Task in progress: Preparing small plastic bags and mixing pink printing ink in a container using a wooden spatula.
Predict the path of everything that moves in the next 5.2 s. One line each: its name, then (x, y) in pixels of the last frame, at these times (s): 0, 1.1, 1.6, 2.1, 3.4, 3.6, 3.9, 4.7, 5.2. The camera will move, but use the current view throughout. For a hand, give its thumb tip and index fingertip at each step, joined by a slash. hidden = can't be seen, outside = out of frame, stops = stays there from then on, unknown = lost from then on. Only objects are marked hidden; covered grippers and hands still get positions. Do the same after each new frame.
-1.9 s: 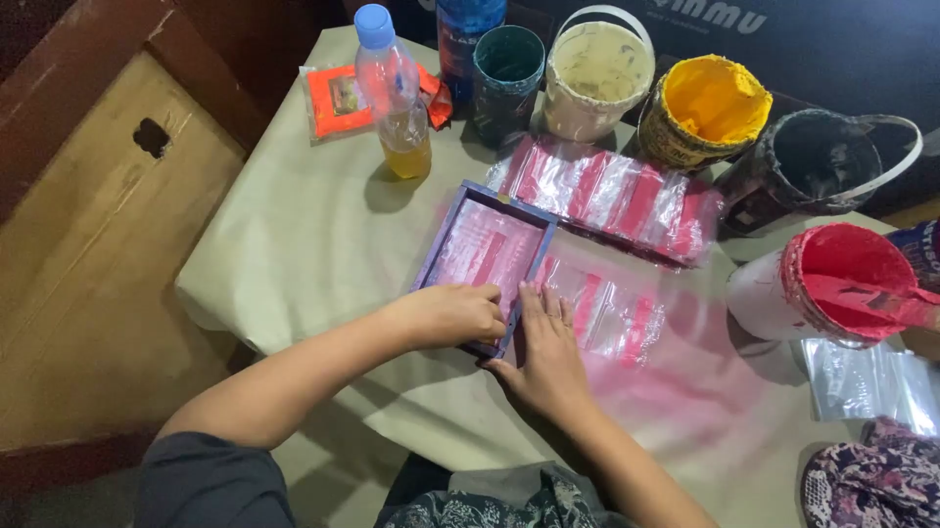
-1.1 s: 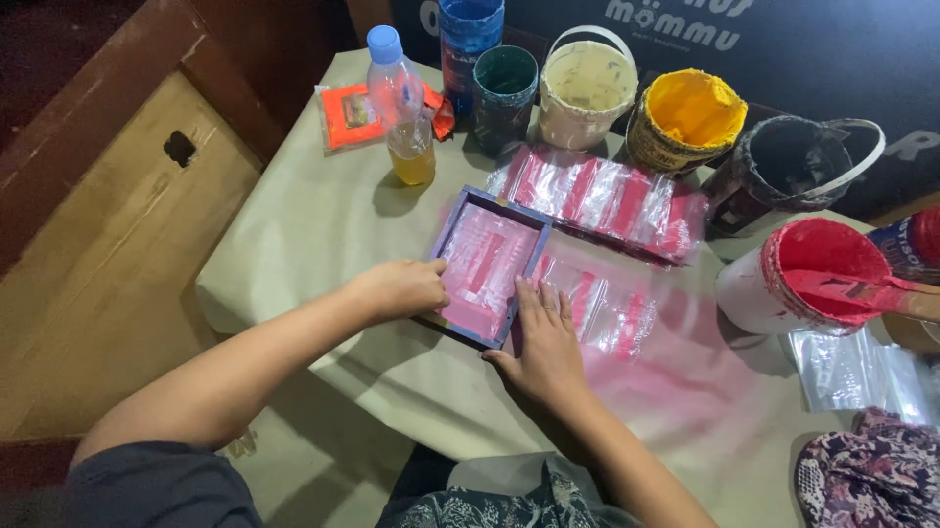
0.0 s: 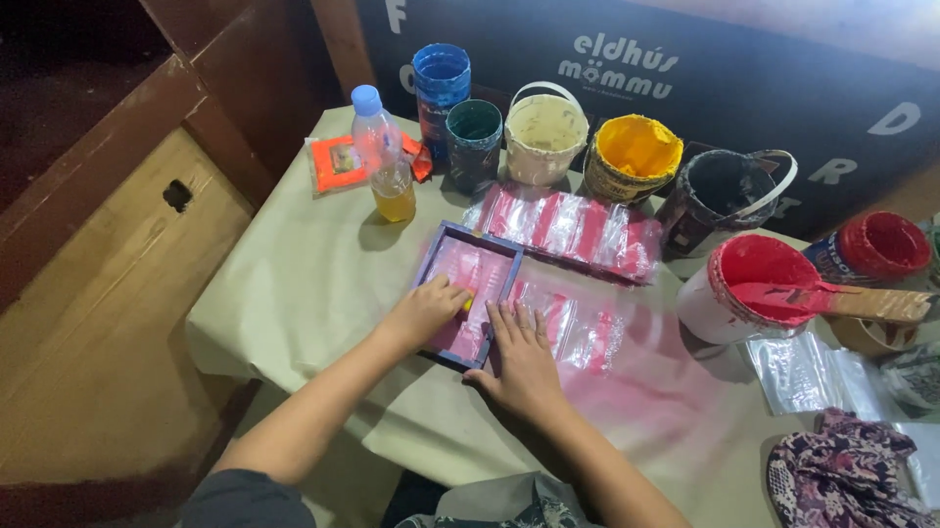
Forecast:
small yellow squeegee: (466, 305) (477, 264) (471, 291) (459, 316) (468, 300) (457, 320) (448, 316) (455, 287) (445, 311)
left hand: (453, 300)/(464, 298) (465, 261)/(477, 260) (457, 293)/(472, 287) (442, 316)/(456, 316) (454, 299)/(462, 301) (442, 318)/(453, 318) (439, 320)/(444, 322) (440, 287)/(455, 283) (428, 316)/(438, 316)

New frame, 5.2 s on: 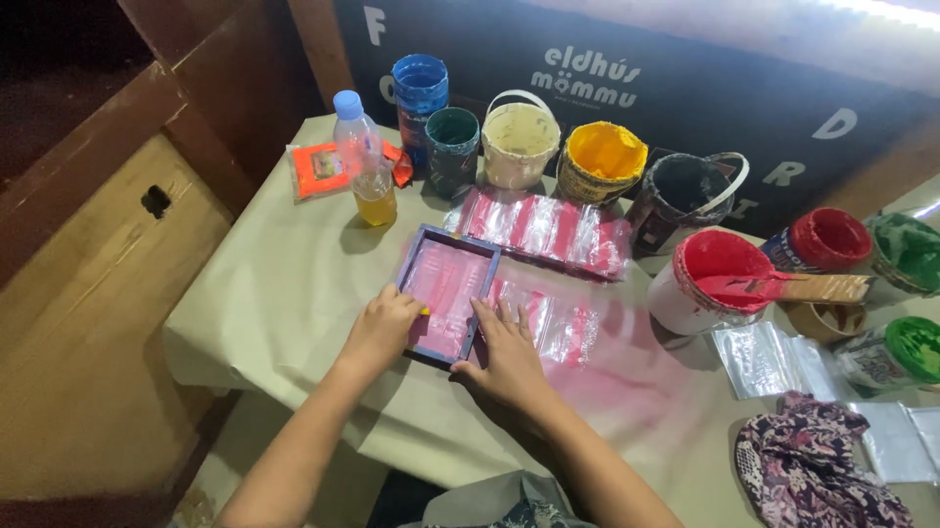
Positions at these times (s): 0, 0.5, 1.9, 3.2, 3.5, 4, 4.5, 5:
small yellow squeegee: (425, 311) (451, 254) (476, 261) (454, 258) (457, 270) (440, 316) (438, 297) (464, 280)
left hand: (407, 315)/(418, 315) (442, 254)/(447, 256) (465, 260)/(469, 265) (444, 260)/(453, 258) (449, 265)/(455, 269) (425, 315)/(430, 321) (427, 302)/(431, 306) (455, 276)/(461, 279)

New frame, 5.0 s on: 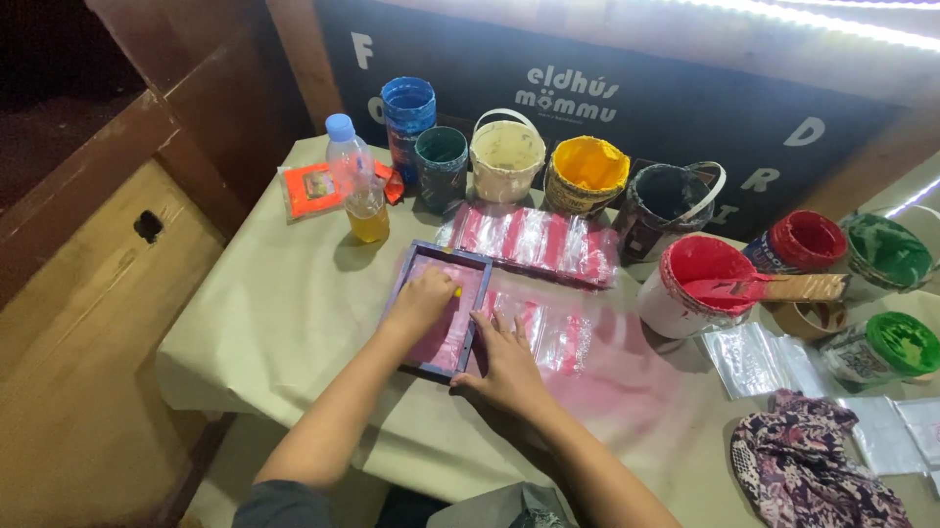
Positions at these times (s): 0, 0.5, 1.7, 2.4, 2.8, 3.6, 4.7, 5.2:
small yellow squeegee: (457, 292) (433, 339) (439, 312) (428, 336) (449, 265) (449, 327) (450, 275) (437, 318)
left hand: (447, 289)/(454, 291) (417, 334)/(422, 345) (425, 311)/(429, 316) (414, 335)/(420, 341) (443, 267)/(447, 268) (439, 325)/(446, 326) (442, 274)/(451, 274) (423, 318)/(430, 320)

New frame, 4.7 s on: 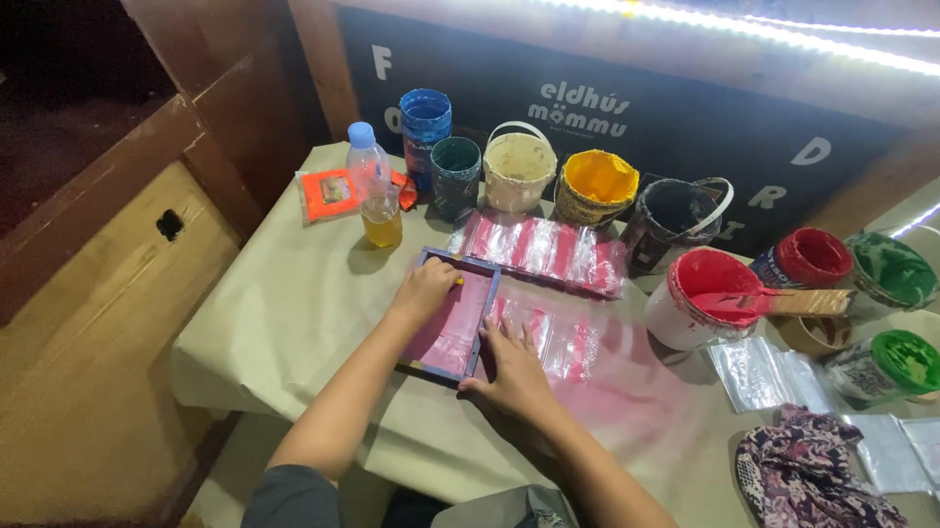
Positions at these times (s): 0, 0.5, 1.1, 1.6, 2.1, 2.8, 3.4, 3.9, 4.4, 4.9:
small yellow squeegee: (458, 280) (444, 321) (452, 290) (471, 283) (455, 337) (482, 270) (479, 306) (468, 337) (454, 359) (470, 277)
left hand: (450, 279)/(458, 279) (430, 321)/(437, 323) (447, 294)/(449, 298) (463, 283)/(465, 285) (442, 335)/(448, 339) (469, 271)/(473, 276) (468, 303)/(474, 306) (458, 338)/(464, 340) (446, 360)/(447, 364) (465, 278)/(470, 277)

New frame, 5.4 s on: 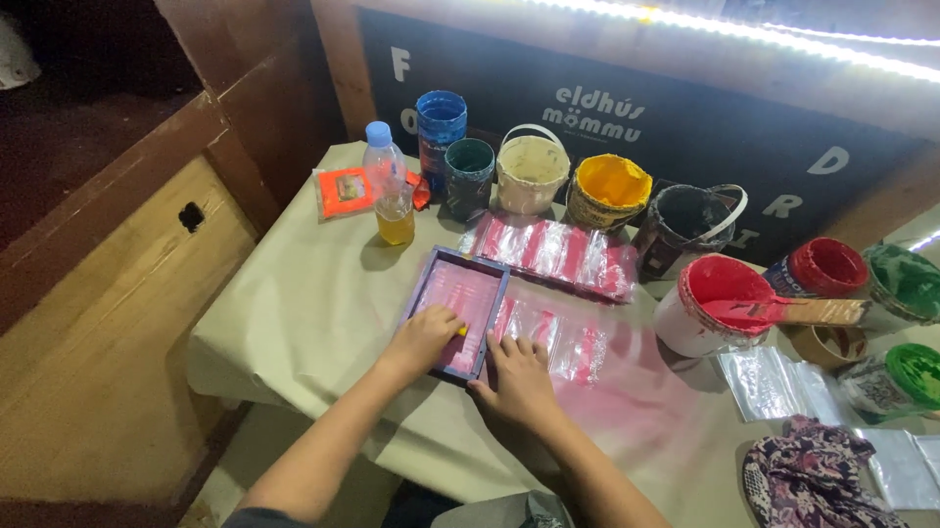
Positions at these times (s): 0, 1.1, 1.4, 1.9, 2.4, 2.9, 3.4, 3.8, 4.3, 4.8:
small yellow squeegee: (463, 331) (468, 280) (457, 308) (439, 351) (479, 277) (480, 294) (462, 342) (455, 353) (470, 270) (455, 318)
left hand: (450, 328)/(456, 331) (460, 280)/(467, 281) (442, 306)/(452, 308) (420, 351)/(431, 354) (474, 276)/(475, 280) (474, 293)/(476, 297) (451, 339)/(456, 343) (446, 351)/(450, 356) (468, 270)/(466, 273) (444, 317)/(449, 321)

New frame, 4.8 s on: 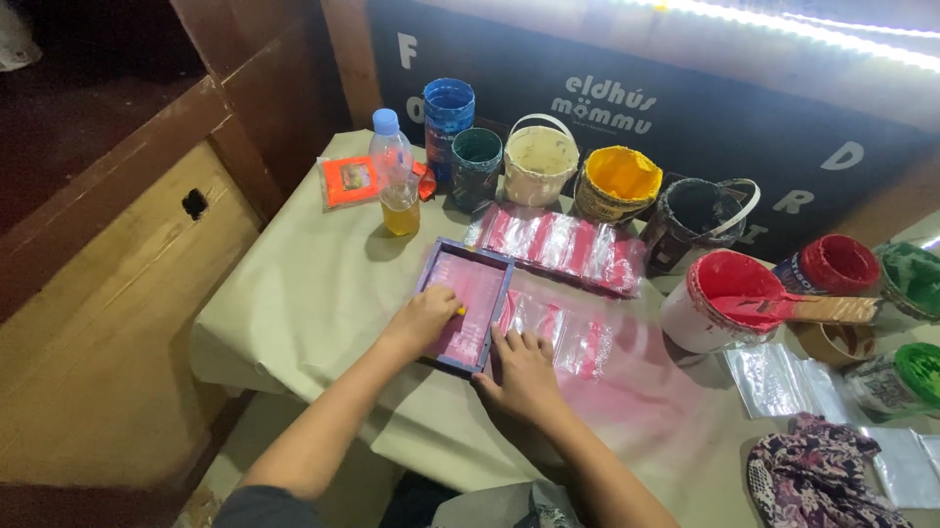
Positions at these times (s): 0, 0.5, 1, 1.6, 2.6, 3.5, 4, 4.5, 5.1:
blue wooden screen printing frame: (460, 307) (460, 307) (457, 309) (455, 306) (454, 303) (413, 295) (357, 285) (345, 284) (345, 284)
small yellow squeegee: (460, 311) (438, 353) (429, 349) stops
strip of small clear plastic bags: (560, 333) (560, 333) (560, 333) (560, 333) (560, 333) (560, 333) (560, 333) (560, 333) (535, 316)
left hand: (448, 309)/(453, 313) (430, 362)/(440, 349) (418, 297)/(414, 276) (421, 301)/(418, 289) (419, 298)/(416, 284) (381, 290)/(378, 276) (317, 276)/(316, 262) (412, 272)/(418, 265) (442, 274)/(445, 272)
right hand: (477, 381)/(494, 326) (477, 379)/(494, 327) (514, 336)/(517, 325) (522, 340)/(527, 341) (521, 340)/(524, 339) (522, 338)/(524, 335) (521, 332)/(523, 324) (599, 308)/(599, 306) (606, 332)/(601, 329)

